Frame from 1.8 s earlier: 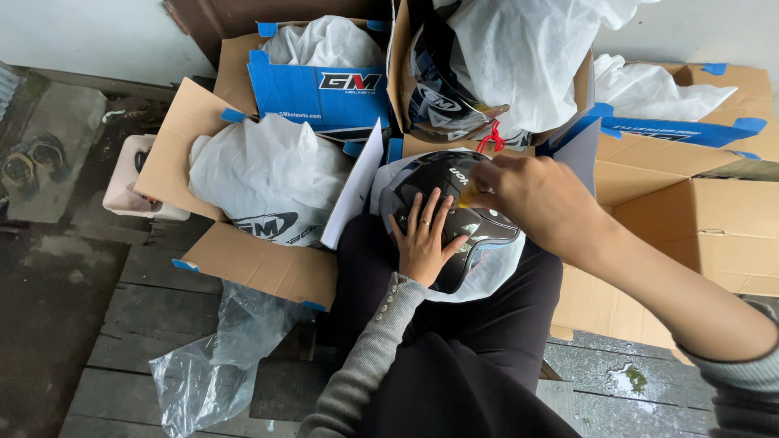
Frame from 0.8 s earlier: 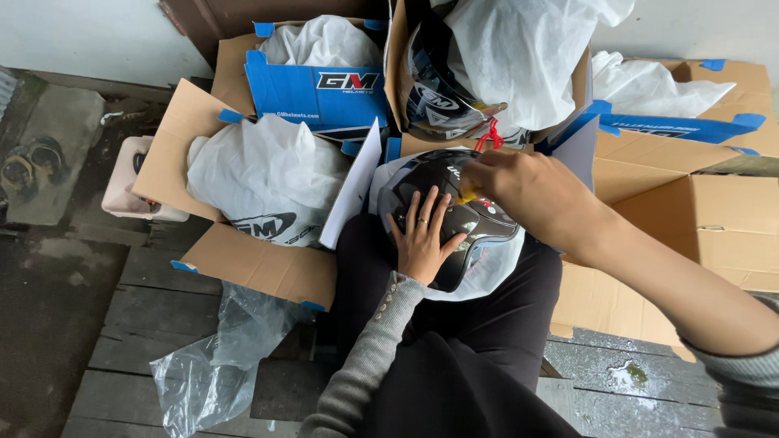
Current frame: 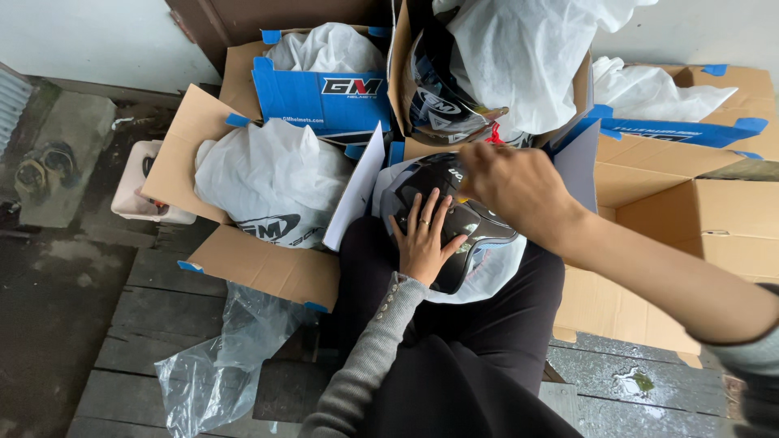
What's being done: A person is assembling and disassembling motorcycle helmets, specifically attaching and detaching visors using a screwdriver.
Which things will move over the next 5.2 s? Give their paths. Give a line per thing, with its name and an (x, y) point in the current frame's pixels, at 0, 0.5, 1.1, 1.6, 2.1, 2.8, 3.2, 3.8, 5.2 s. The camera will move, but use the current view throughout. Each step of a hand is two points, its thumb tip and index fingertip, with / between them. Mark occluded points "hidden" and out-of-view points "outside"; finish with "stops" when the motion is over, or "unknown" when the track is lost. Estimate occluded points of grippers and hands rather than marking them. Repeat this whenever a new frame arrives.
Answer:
yellow-handled screwdriver: (464, 196) hidden hidden (484, 178) (534, 170) (502, 154) (512, 156) stops
glossy black helmet: (448, 220) (451, 220) (447, 218) (450, 218) (453, 217) (455, 210) (454, 211) (450, 216) (473, 230)
left hand: (468, 243)/(451, 205) (475, 245)/(459, 207) (468, 242)/(450, 205) (469, 244)/(450, 205) (467, 242)/(450, 203) (468, 240)/(451, 201) (466, 240)/(447, 201) (377, 196)/(377, 186) (471, 202)/(465, 176)
right hand: (463, 193)/(480, 172) (470, 211)/(498, 187) (476, 199)/(475, 204) (499, 196)/(495, 175) (538, 180)/(550, 175) (521, 169)/(520, 156) (510, 253)/(512, 250) (479, 249)/(488, 230) (494, 183)/(495, 171)

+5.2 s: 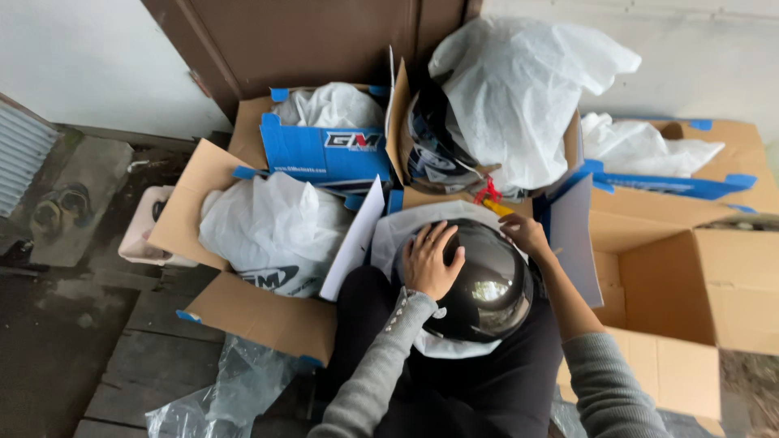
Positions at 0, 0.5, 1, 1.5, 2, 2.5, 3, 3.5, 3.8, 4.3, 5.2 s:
glossy black helmet: (469, 280) (464, 235) (473, 257) (467, 281) (462, 298) (475, 300) (489, 299) (486, 309) (478, 321) (482, 295) (482, 295)
white helmet bag with red drawstring: (411, 234) (419, 220) (417, 217) (458, 220) (458, 220) (441, 253) (436, 260) (451, 258) (444, 259) (468, 240) (468, 265)
left hand: (466, 252)/(460, 227) (455, 247)/(458, 222) (463, 242)/(464, 220) (441, 229)/(434, 204) (433, 214)/(433, 192) (425, 297)/(412, 271) (467, 282)/(449, 258) (469, 285)/(458, 247) (467, 284)/(461, 249) (428, 220)/(428, 216) (390, 224)/(389, 203)
right hand: (491, 231)/(492, 219) (495, 226)/(496, 227) (456, 202)/(454, 194) (472, 252)/(474, 241) (483, 238)/(485, 229) (503, 241)/(504, 235) (553, 270)/(552, 267) (513, 248)/(547, 214) (522, 243)/(539, 233) (581, 227)/(590, 202) (464, 322)/(466, 306)

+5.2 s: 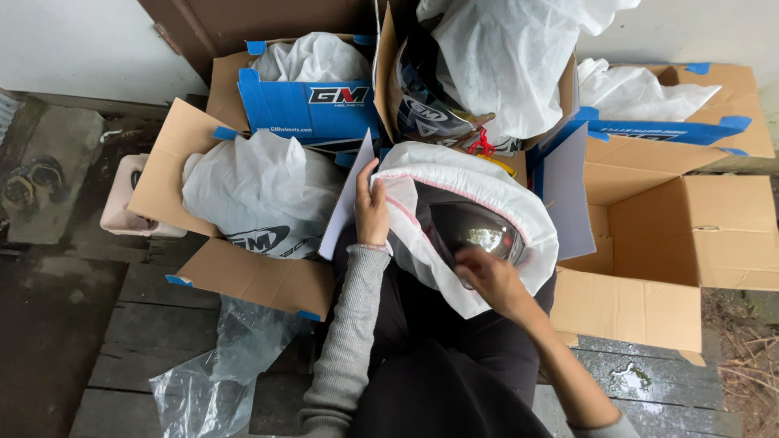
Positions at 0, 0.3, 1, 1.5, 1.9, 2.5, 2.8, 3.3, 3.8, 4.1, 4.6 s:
white helmet bag with red drawstring: (460, 219) (457, 226) (451, 223) (454, 220) (457, 218) (442, 218) stops
left hand: (378, 182)/(376, 159) (400, 181)/(390, 158) (460, 247)/(463, 213) (483, 235)/(477, 230) (470, 228)/(467, 231) (464, 231)/(459, 229) (465, 232)/(462, 233) (469, 237)/(470, 231) (488, 253)/(491, 248) (469, 248)/(450, 247) (457, 255)/(464, 241)
right hand: (456, 278)/(458, 263) (441, 267)/(441, 258) (479, 263)/(473, 259) (517, 161)/(523, 180) (565, 157)/(550, 156) (610, 130)/(589, 130) (534, 157)/(533, 138) (483, 231)/(496, 239) (468, 214)/(476, 217) (485, 215)/(481, 214) (461, 258)/(469, 247)

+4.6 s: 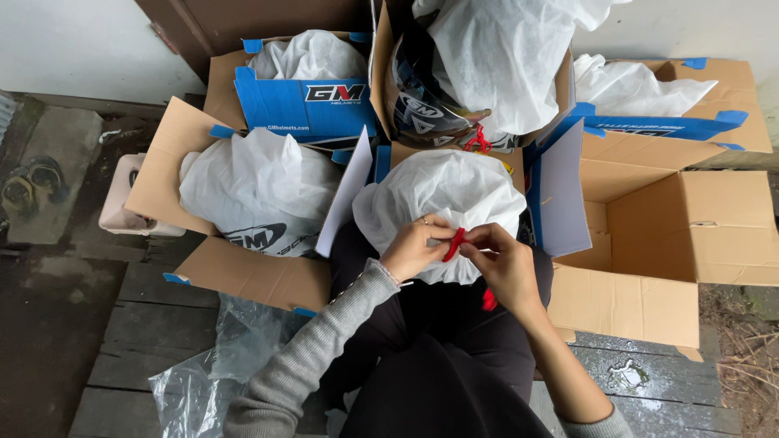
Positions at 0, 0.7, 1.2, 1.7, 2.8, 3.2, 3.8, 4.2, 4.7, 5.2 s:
white helmet bag with red drawstring: (439, 213) (442, 220) (444, 208) (451, 204) (446, 207) (446, 214) (448, 217) (452, 224) (455, 235) outside
left hand: (457, 252)/(464, 238) (458, 211)/(455, 185) (467, 193)/(476, 180) (426, 217)/(430, 197) (410, 190)/(395, 167) (395, 180)/(375, 178) (394, 184)/(383, 180) (411, 184)/(411, 174) (422, 209)/(433, 208) (745, 105)/(754, 87)
right hand: (461, 255)/(469, 244) (446, 243)/(447, 220) (482, 221)/(506, 193) (450, 200)/(443, 183) (466, 189)/(467, 170) (475, 171)/(478, 168) (490, 189)/(495, 182) (500, 212)/(505, 207) (493, 223)/(493, 202) outside

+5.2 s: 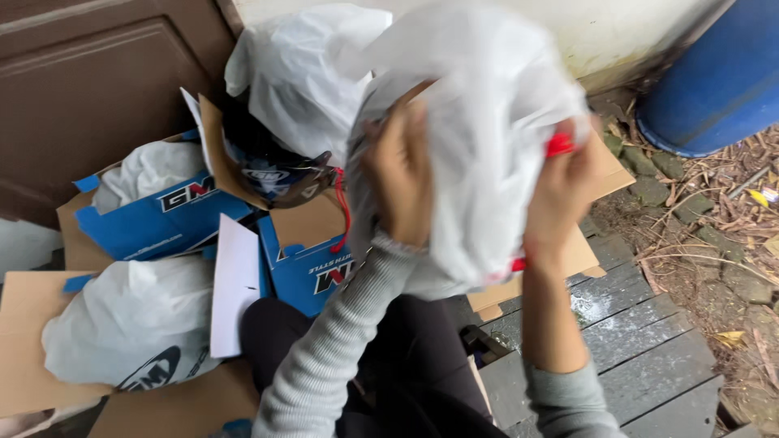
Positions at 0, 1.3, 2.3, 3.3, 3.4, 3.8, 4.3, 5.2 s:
white helmet bag with red drawstring: (469, 152) (501, 187) (475, 184) (452, 151) (452, 151) (452, 151) (452, 151) hidden
helmet wrapped in white bag: (304, 75) (304, 75) (304, 75) (310, 85) (314, 87) (318, 79) (526, 75) (493, 180)
left hand: (413, 111)/(423, 91) (474, 176)/(474, 174) (444, 163)/(453, 146) (256, 87)/(260, 105) (252, 84)/(259, 106) (240, 60)/(252, 80) (435, 98)/(406, 74) (457, 173)/(431, 169)
right hand: (565, 130)/(548, 136) (504, 157)/(503, 150) (433, 220)/(427, 211) (355, 54)/(360, 64) (356, 55)/(361, 72) (367, 53)/(352, 65) (524, 148)/(518, 172) (561, 179)/(561, 175)

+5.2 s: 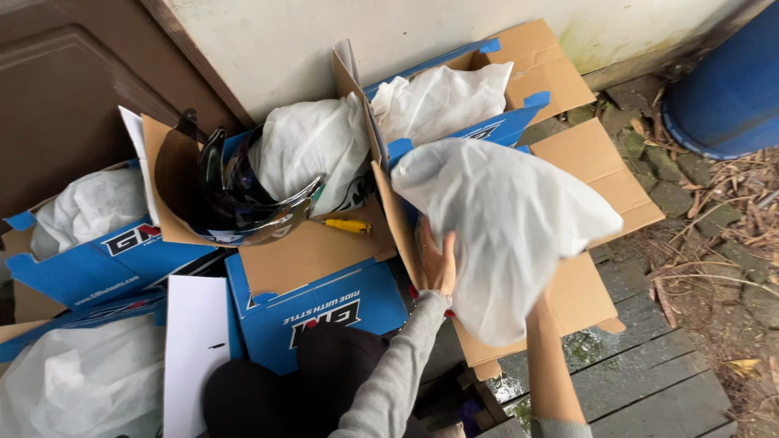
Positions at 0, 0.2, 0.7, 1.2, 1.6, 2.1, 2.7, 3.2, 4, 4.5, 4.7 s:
helmet wrapped in white bag: (499, 229) (492, 206) (495, 236) (487, 227) stops
tinted visor with printed film: (243, 204) (243, 204) (243, 204) (243, 204) (234, 204) (246, 209) (251, 205) (267, 219) (261, 216) (232, 204) (225, 195)
left hand: (455, 231)/(425, 217) (445, 230)/(419, 214) (423, 265)/(409, 251) (255, 277)/(249, 265) (228, 255)/(235, 248) (224, 239)/(234, 241) (218, 246)/(243, 238) (230, 262)/(233, 254) (205, 244)/(224, 253) (152, 236)/(174, 241) (124, 248)/(142, 249)
right hand: (584, 250)/(583, 235) (558, 231)/(566, 220) (555, 247)/(572, 234) (350, 235)/(346, 219) (229, 229)/(210, 216) (267, 218)/(249, 201) (246, 230)/(231, 206) (281, 231)/(271, 203) (259, 216)/(256, 219) (238, 178)/(244, 173) (256, 158)/(258, 147)

